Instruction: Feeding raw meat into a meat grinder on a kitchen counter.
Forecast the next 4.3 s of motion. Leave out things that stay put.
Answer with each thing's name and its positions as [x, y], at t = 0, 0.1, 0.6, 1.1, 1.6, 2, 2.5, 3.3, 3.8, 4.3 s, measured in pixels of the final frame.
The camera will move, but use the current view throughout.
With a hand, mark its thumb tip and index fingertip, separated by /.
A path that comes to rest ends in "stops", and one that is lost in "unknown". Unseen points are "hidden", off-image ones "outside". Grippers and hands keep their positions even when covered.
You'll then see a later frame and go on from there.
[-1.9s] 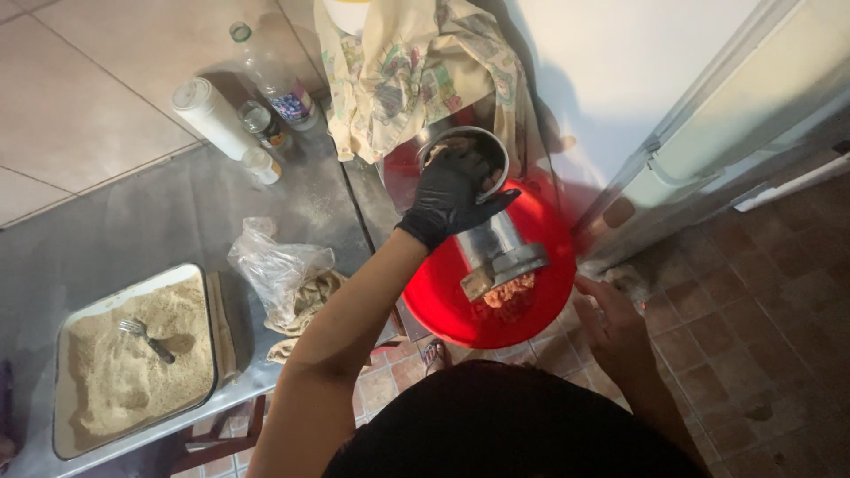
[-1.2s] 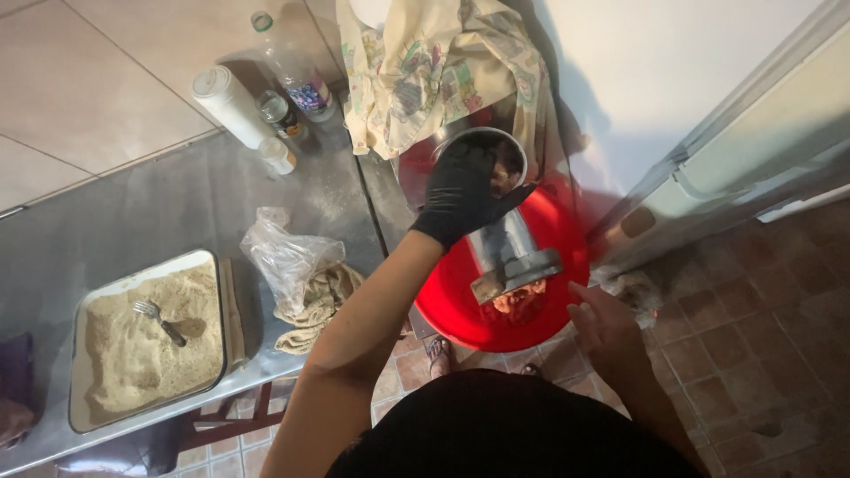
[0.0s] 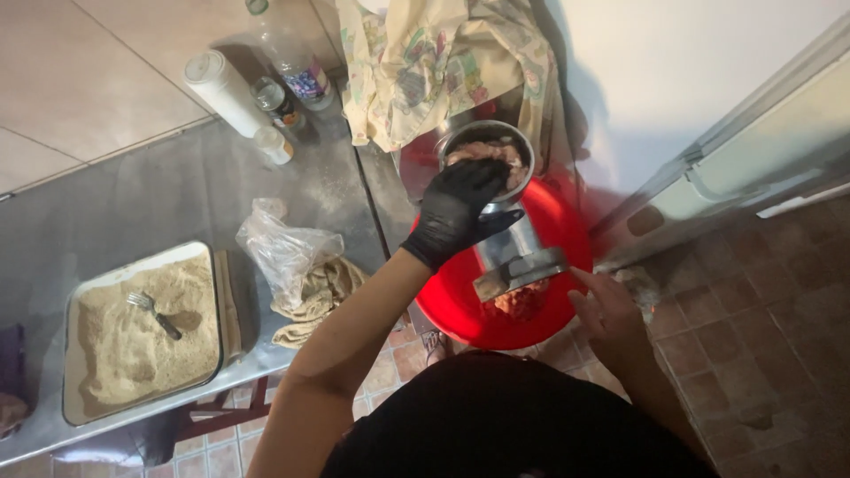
left hand: [514, 216]/[505, 181] [514, 208]/[508, 183] [519, 198]/[498, 173] [531, 205]/[519, 169] [531, 197]/[513, 165] [515, 199]/[522, 167] [526, 216]/[506, 199] [523, 202]/[520, 184] [532, 193]/[493, 140] [528, 207]/[515, 169]
right hand: [574, 294]/[573, 268] [573, 290]/[573, 268] [600, 304]/[603, 282] [596, 316]/[595, 299] [607, 326]/[610, 311] [618, 335]/[619, 321] [594, 325]/[594, 307] [610, 336]/[604, 320] [594, 321]/[589, 304] [577, 306]/[574, 292]

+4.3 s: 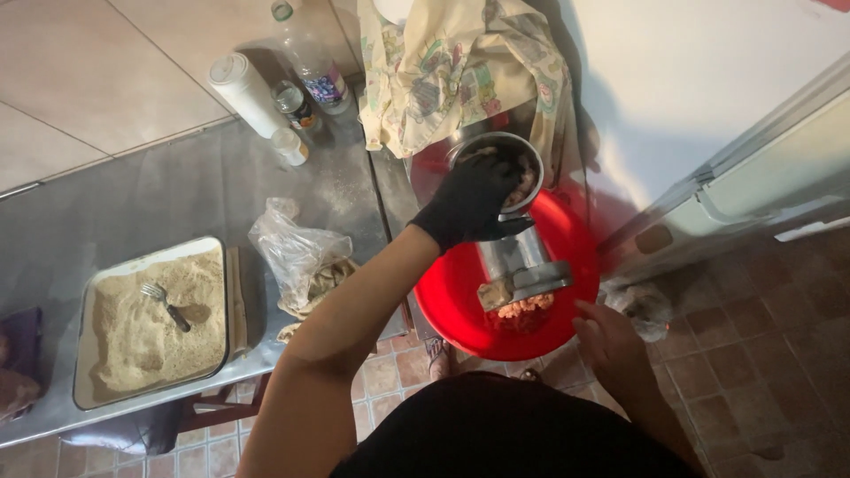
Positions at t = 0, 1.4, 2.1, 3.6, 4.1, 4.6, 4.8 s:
raw meat chunks: [509, 169] [508, 171] [490, 161] [492, 173] stops
left hand: [534, 220]/[523, 182] [536, 206]/[526, 174] [533, 212]/[532, 180] [482, 211]/[472, 191] [507, 218]/[503, 183] [506, 226]/[505, 200] [508, 225]/[506, 201]
right hand: [579, 322]/[577, 306] [585, 334]/[582, 319] [595, 334]/[588, 315] [593, 339]/[590, 322] [582, 336]/[579, 317] [586, 328]/[584, 310] [582, 325]/[581, 308]

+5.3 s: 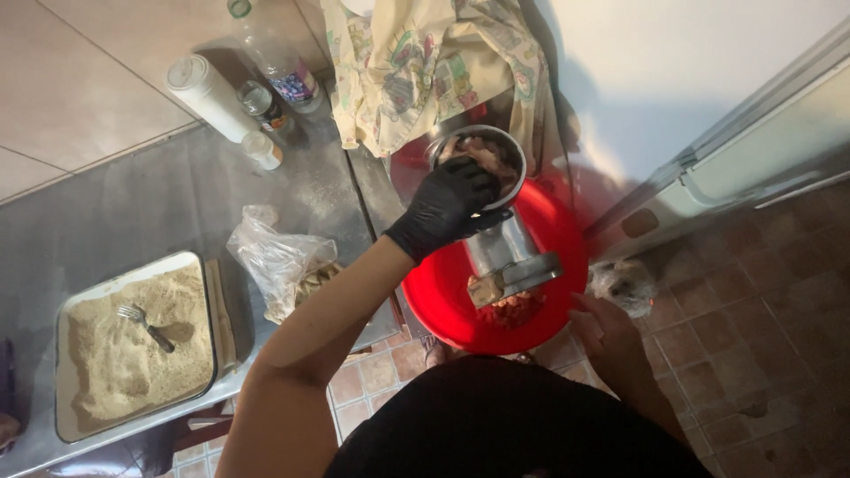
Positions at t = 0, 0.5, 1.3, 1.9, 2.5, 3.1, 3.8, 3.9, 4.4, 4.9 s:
raw meat chunks: [479, 159] [478, 161] [475, 151] [476, 151] [491, 166] stops
left hand: [516, 209]/[499, 195] [518, 199]/[511, 180] [516, 220]/[514, 175] [519, 208]/[508, 171] [521, 196]/[475, 138] [522, 201]/[491, 146] [522, 204]/[517, 160] [519, 214]/[513, 158] [525, 206]/[505, 175] [526, 201]/[497, 185]

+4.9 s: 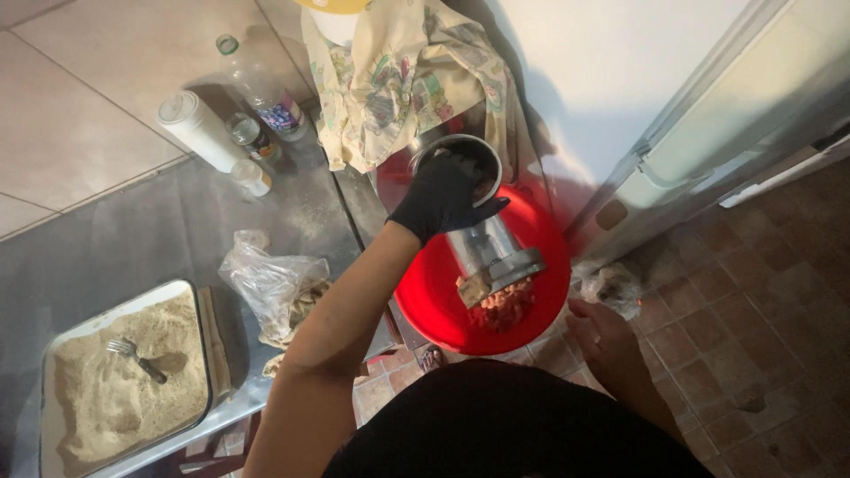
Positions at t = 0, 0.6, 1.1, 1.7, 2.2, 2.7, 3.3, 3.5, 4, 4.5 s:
left hand: [506, 203]/[478, 191] [484, 216]/[480, 191] [493, 218]/[484, 198] [498, 202]/[476, 204] [498, 197]/[476, 202] [481, 180]/[463, 149] [503, 194]/[465, 208] [497, 198]/[480, 194] [435, 213]/[439, 188] [461, 202]/[447, 208]

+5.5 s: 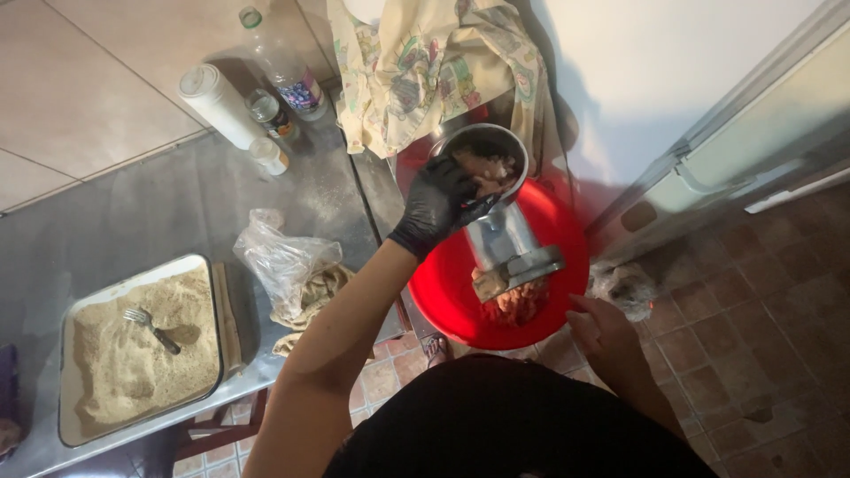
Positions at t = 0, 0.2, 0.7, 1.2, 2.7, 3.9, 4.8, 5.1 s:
left hand: [493, 196]/[484, 192] [494, 197]/[485, 194] [496, 195]/[483, 197] [524, 202]/[518, 158] [492, 215]/[486, 200] [473, 202]/[472, 177] [465, 196]/[471, 181] [463, 195]/[472, 181]
right hand: [573, 317]/[571, 299] [575, 318]/[573, 301] [576, 321]/[573, 307] [583, 323]/[578, 309] [569, 316]/[569, 299] [568, 316]/[567, 297] [580, 302]/[597, 290] [566, 304]/[568, 304]

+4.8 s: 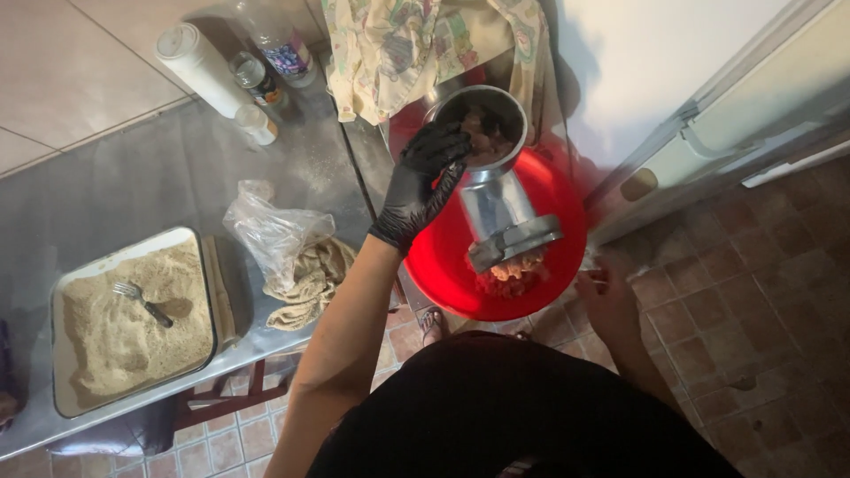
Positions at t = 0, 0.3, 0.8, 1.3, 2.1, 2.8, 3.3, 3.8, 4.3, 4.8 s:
left hand: [462, 165]/[469, 149] [460, 164]/[470, 149] [457, 160]/[470, 141] [380, 174]/[410, 134] [255, 311]/[280, 257] outside outside outside outside/[13, 416] outside/[48, 361]
right hand: [577, 274]/[596, 262] [563, 277]/[565, 277] [517, 315]/[507, 299] [532, 296]/[543, 285] [503, 317]/[497, 317] [284, 379]/[284, 376] outside outside outside outside

